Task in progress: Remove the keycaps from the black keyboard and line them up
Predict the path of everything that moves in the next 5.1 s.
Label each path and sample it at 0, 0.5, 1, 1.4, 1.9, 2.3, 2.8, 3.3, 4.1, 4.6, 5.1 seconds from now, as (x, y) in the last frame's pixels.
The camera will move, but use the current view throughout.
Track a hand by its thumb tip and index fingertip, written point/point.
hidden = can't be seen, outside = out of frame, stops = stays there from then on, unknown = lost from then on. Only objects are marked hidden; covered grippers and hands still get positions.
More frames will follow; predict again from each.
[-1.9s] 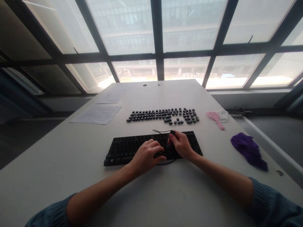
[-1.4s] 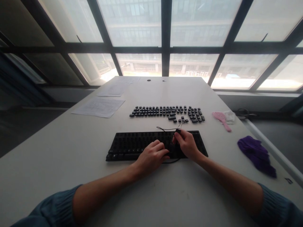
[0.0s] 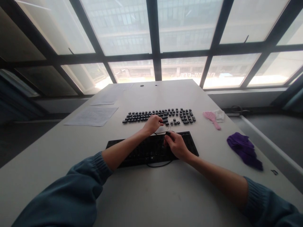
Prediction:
wire keycap puller with black handle: (168, 133) (168, 133) (167, 135) (156, 138) (152, 144) (152, 151) (156, 143) (158, 137) (157, 138) (158, 137) (171, 128)
black keycap: hidden hidden hidden hidden hidden hidden (153, 151) (152, 151) (159, 123) stops
left hand: (163, 125)/(163, 123) (164, 123)/(164, 122) (152, 152)/(152, 149) (154, 159)/(153, 153) (154, 159)/(153, 153) (154, 157)/(152, 156) (152, 154)/(152, 151) (150, 153)/(152, 149) (159, 123)/(159, 122) (159, 123)/(159, 121) (156, 147)/(155, 148)
right hand: (165, 136)/(166, 143) (165, 136)/(166, 142) (164, 138)/(165, 144) (154, 142)/(155, 149) (151, 147)/(153, 153) (151, 152)/(151, 157) (153, 146)/(154, 150) (155, 140)/(156, 145) (155, 142)/(155, 148) (156, 140)/(156, 146) (169, 128)/(166, 134)

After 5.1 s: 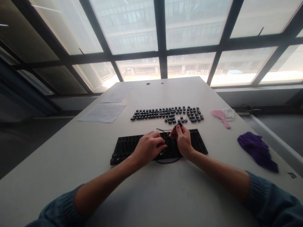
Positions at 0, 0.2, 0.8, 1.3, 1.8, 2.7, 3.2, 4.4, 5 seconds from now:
wire keycap puller with black handle: (180, 125) (180, 125) (178, 125) (179, 124) (175, 133) (175, 142) (175, 145) (174, 148) (173, 147)
left hand: (165, 144)/(164, 144) (165, 147)/(165, 149) (164, 146)/(164, 151) stops
right hand: (178, 125)/(174, 131) (178, 125)/(174, 131) (176, 125)/(173, 131) (177, 124)/(174, 128) (170, 139)/(171, 142) (171, 146)/(173, 147) (173, 148)/(175, 150) (174, 148)/(174, 150) (176, 146)/(173, 148)

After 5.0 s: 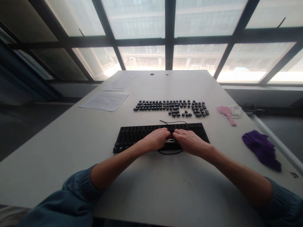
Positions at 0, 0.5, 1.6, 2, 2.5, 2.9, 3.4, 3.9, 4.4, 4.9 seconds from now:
wire keycap puller with black handle: (177, 139) (185, 122) (174, 124) (174, 125) (174, 126) (175, 125) (175, 125) (174, 125) (169, 128) (163, 128)
black keycap: hidden hidden hidden (167, 146) (164, 114) (170, 113) stops
left hand: (165, 139)/(166, 142) (167, 130)/(169, 127) (167, 149)/(168, 145) (167, 147)/(167, 145) (164, 117)/(164, 114) (169, 116)/(170, 114) (170, 116)/(170, 114) (168, 113)/(168, 111) (156, 142)/(157, 139) (155, 144)/(156, 142)
right hand: (179, 139)/(177, 141) (181, 123)/(181, 128) (167, 124)/(169, 127) (167, 124)/(169, 128) (167, 126)/(169, 129) (168, 125)/(169, 129) (168, 125)/(169, 129) (168, 125)/(169, 129) (163, 132)/(164, 132) (158, 133)/(161, 134)

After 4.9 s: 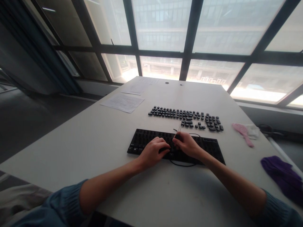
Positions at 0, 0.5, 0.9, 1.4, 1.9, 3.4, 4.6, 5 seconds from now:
wire keycap puller with black handle: (178, 136) (176, 143) (179, 140) (181, 137) (184, 133) (181, 136) (176, 138) (171, 142)
black keycap: hidden hidden hidden hidden (174, 145) (180, 119) stops
left hand: (169, 151)/(170, 149) (173, 155)/(172, 150) (174, 152)/(174, 150) (174, 148)/(174, 145) (175, 149)/(175, 142) (179, 121)/(180, 119) (164, 141)/(168, 141) (163, 144)/(167, 144)
right hand: (172, 140)/(175, 142) (172, 147)/(172, 148) (174, 142)/(174, 145) (176, 140)/(176, 143) (180, 133)/(180, 139) (176, 139)/(177, 143) (171, 140)/(173, 145) (168, 145)/(170, 149)

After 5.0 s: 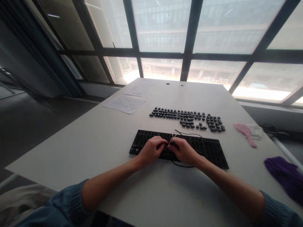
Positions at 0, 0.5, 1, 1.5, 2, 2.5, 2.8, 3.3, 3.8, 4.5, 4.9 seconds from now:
wire keycap puller with black handle: (172, 143) (172, 144) (174, 141) (177, 135) (178, 133) (178, 134) (178, 135) (171, 136) (168, 143) (171, 142) (171, 136)
black keycap: hidden hidden hidden (172, 146) (176, 119) (178, 121) stops
left hand: (164, 145)/(169, 145) (171, 154)/(169, 152) (171, 150)/(170, 149) (169, 148)/(172, 146) (176, 120)/(176, 119) (179, 122)/(179, 120) (176, 119)/(176, 116) (161, 141)/(162, 141) (164, 154)/(163, 150) (168, 150)/(168, 149) (167, 148)/(167, 143)
right hand: (169, 146)/(171, 149) (170, 147)/(170, 151) (170, 145)/(171, 147) (173, 139)/(175, 143) (174, 139)/(175, 143) (174, 139)/(175, 142) (174, 139)/(175, 142) (168, 140)/(169, 144) (166, 146)/(167, 150) (168, 145)/(169, 149) (169, 141)/(169, 144)

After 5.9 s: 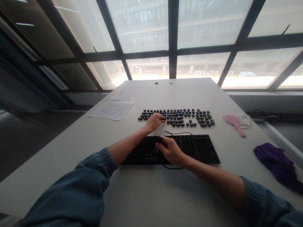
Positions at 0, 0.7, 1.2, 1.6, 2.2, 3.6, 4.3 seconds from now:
wire keycap puller with black handle: (160, 139) (160, 139) (154, 144) (150, 147) (152, 149) (156, 138) (156, 138)
black keycap: hidden hidden hidden hidden hidden (155, 121) (161, 121)
left hand: (165, 121)/(166, 120) (160, 118)/(160, 117) (146, 146)/(148, 147) (146, 148)/(148, 150) (153, 157)/(151, 157) (155, 122)/(155, 121) (158, 120)/(159, 118)
right hand: (157, 144)/(157, 148) (157, 145)/(157, 149) (152, 148)/(151, 150) (148, 151)/(151, 157) (149, 152)/(149, 156) (153, 143)/(153, 148) (153, 144)/(153, 148)

